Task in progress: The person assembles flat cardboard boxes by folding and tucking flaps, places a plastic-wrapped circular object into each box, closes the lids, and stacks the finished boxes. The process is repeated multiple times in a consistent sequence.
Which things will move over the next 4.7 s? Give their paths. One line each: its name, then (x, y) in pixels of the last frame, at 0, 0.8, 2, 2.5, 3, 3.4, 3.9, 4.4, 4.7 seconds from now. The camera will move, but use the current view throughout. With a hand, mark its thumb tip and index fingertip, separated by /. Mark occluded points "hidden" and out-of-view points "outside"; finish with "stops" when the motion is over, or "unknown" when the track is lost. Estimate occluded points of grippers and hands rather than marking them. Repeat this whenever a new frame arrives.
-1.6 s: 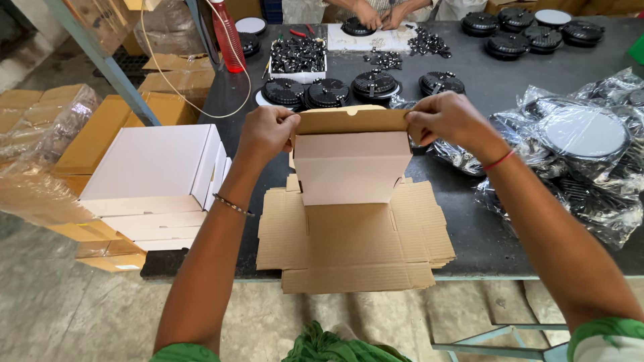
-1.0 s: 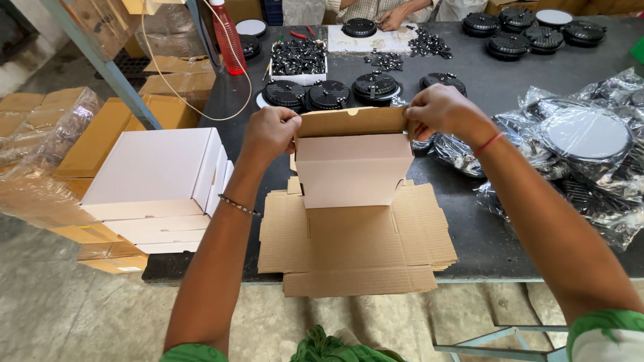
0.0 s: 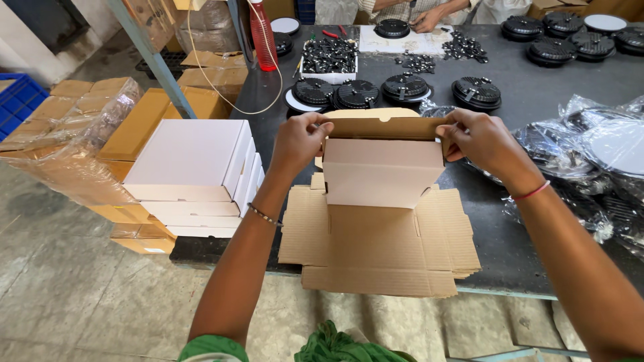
white cardboard box: (381, 171) (378, 171) (380, 169) (382, 167) (376, 228) (223, 135) (189, 142) (176, 140) (176, 140)
left hand: (331, 125)/(329, 124) (325, 163)/(327, 147) (333, 175)/(321, 178) (319, 167)/(308, 147) (332, 228)/(323, 206) (154, 141)/(155, 125) (137, 130)/(143, 127) (101, 119)/(104, 112) (245, 234)/(248, 220)
right hand: (441, 127)/(441, 130) (435, 171)/(441, 155) (446, 196)/(449, 197) (466, 152)/(439, 150) (429, 224)/(421, 212) (291, 142)/(295, 101) (235, 134)/(246, 112) (239, 136)/(249, 111) (391, 192)/(394, 180)

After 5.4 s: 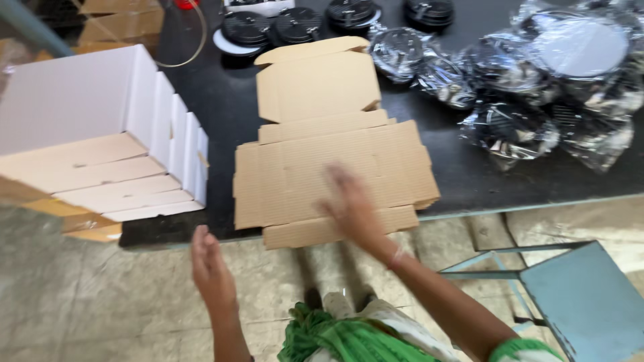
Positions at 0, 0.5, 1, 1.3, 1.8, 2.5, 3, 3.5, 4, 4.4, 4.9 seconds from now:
left hand: (208, 239)/(201, 227) (248, 216)/(226, 211) (282, 213)/(271, 197) (353, 206)/(320, 174) (285, 141)/(284, 150) (313, 147)/(307, 130) (261, 100)/(280, 122) (327, 267)/(313, 244) (290, 244)/(291, 206) (219, 183)/(224, 167) (271, 103)/(286, 107)
right hand: (320, 204)/(330, 169) (425, 189)/(440, 174) (415, 179)/(411, 171) (345, 207)/(360, 164) (399, 124)/(386, 128) (354, 136)/(350, 120) (368, 84)/(354, 111) (384, 249)/(381, 237) (347, 248)/(336, 225) (359, 215)/(350, 209) (363, 218)/(350, 207)

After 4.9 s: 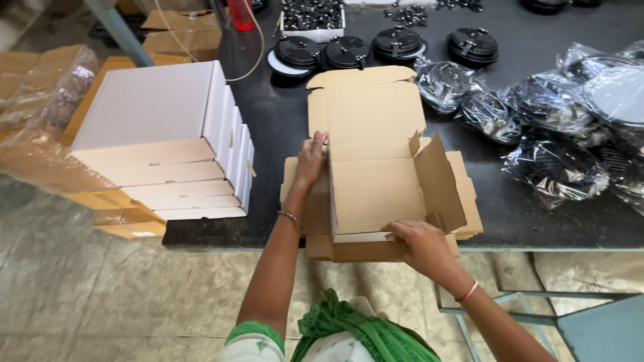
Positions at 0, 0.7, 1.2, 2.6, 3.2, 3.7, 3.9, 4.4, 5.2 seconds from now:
white cardboard box with brown interior: (376, 193) (376, 191) (378, 194) (371, 193) (372, 191) (374, 192) (375, 195) (371, 199) (368, 204)
left hand: (321, 121)/(331, 126) (314, 133)/(317, 139) (330, 166)/(321, 157) (314, 175)/(308, 168) (350, 190)/(322, 156) (444, 217)/(422, 154) (439, 216)/(421, 154) (399, 185)/(404, 163) (399, 180)/(420, 162)
right hand: (400, 242)/(388, 230) (394, 236)/(386, 228) (370, 246)/(349, 237) (360, 245)/(352, 226) (391, 221)/(376, 201) (448, 175)/(428, 170) (437, 177)/(420, 171) (413, 201)/(429, 190) (509, 152)/(526, 133)

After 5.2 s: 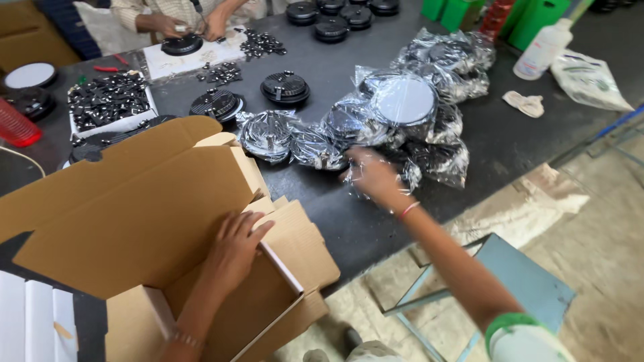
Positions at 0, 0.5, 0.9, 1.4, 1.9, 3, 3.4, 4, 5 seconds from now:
white cardboard box with brown interior: (226, 297) (224, 291) (224, 291) (224, 291) (225, 275) (233, 263) (190, 223) (196, 215) (190, 221)
plastic-wrapped round black and white light: (402, 103) (404, 91) (338, 164) (230, 281) (235, 281) hidden hidden hidden hidden
left hand: (258, 248)/(269, 223) (209, 296)/(199, 275) (147, 335)/(135, 322) (100, 292)/(56, 292) (125, 215)/(95, 215) (220, 333)/(194, 296) (131, 217)/(70, 197) (107, 167)/(110, 183) (119, 210)/(108, 205)
right hand: (346, 175)/(351, 153) (408, 108)/(399, 101) unknown

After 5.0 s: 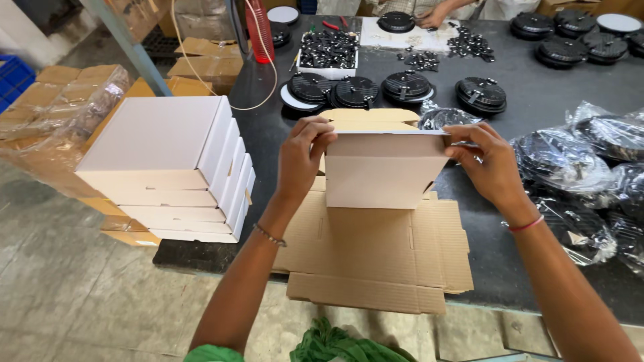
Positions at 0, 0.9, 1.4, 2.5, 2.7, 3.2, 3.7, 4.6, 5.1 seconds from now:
white cardboard box with brown interior: (381, 169) (415, 180) (184, 95) (153, 120) stops
white cardboard box with brown interior: (369, 239) (369, 239) (369, 239) (369, 239) (369, 239) (363, 239) (364, 229) (365, 226) (359, 236)
left hand: (336, 134)/(330, 126) (362, 194)/(363, 155) (99, 148)/(77, 103) (68, 169)/(39, 162) (210, 240)/(200, 224) (278, 271)/(259, 254) (319, 266)/(313, 241) (331, 186)/(329, 175) (354, 194)/(346, 179)
right hand: (446, 151)/(445, 129) (448, 175)/(430, 183) (263, 60)/(247, 55) (240, 89)/(248, 71) (335, 155)/(348, 135) (478, 284)/(482, 272) (451, 270)/(461, 260) (416, 200)/(415, 192) (375, 196)/(385, 183)

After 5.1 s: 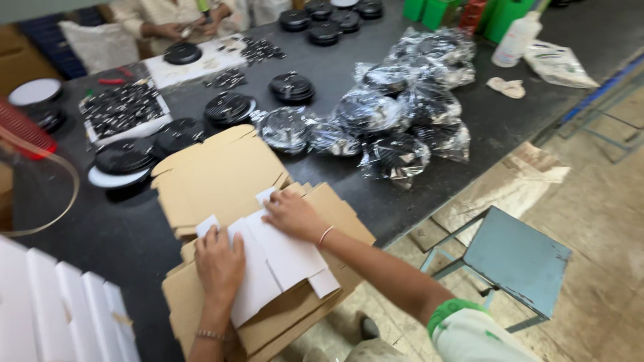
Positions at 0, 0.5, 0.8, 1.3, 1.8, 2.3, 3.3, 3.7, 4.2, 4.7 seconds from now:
white cardboard box with brown interior: (270, 263) (270, 256) (269, 261) (275, 257) (273, 258) (272, 251) (272, 255) (273, 252) (268, 254) (268, 250)
left hand: (240, 231)/(224, 223) (173, 212)/(195, 230) (148, 312)/(168, 309) outside/(280, 322) (267, 328)/(254, 304) (154, 266)/(172, 246) (204, 245)/(201, 247) (214, 248)/(207, 247) (207, 248)/(201, 239) (227, 245)/(199, 238)
right hand: (261, 219)/(263, 203) (275, 162)/(281, 190) (358, 189)/(348, 208) (335, 312)/(335, 296) (321, 328)/(302, 300) (314, 276)/(302, 275) (291, 306)/(256, 308) (289, 309)/(254, 310) (279, 310)/(237, 302) (270, 314)/(245, 303)

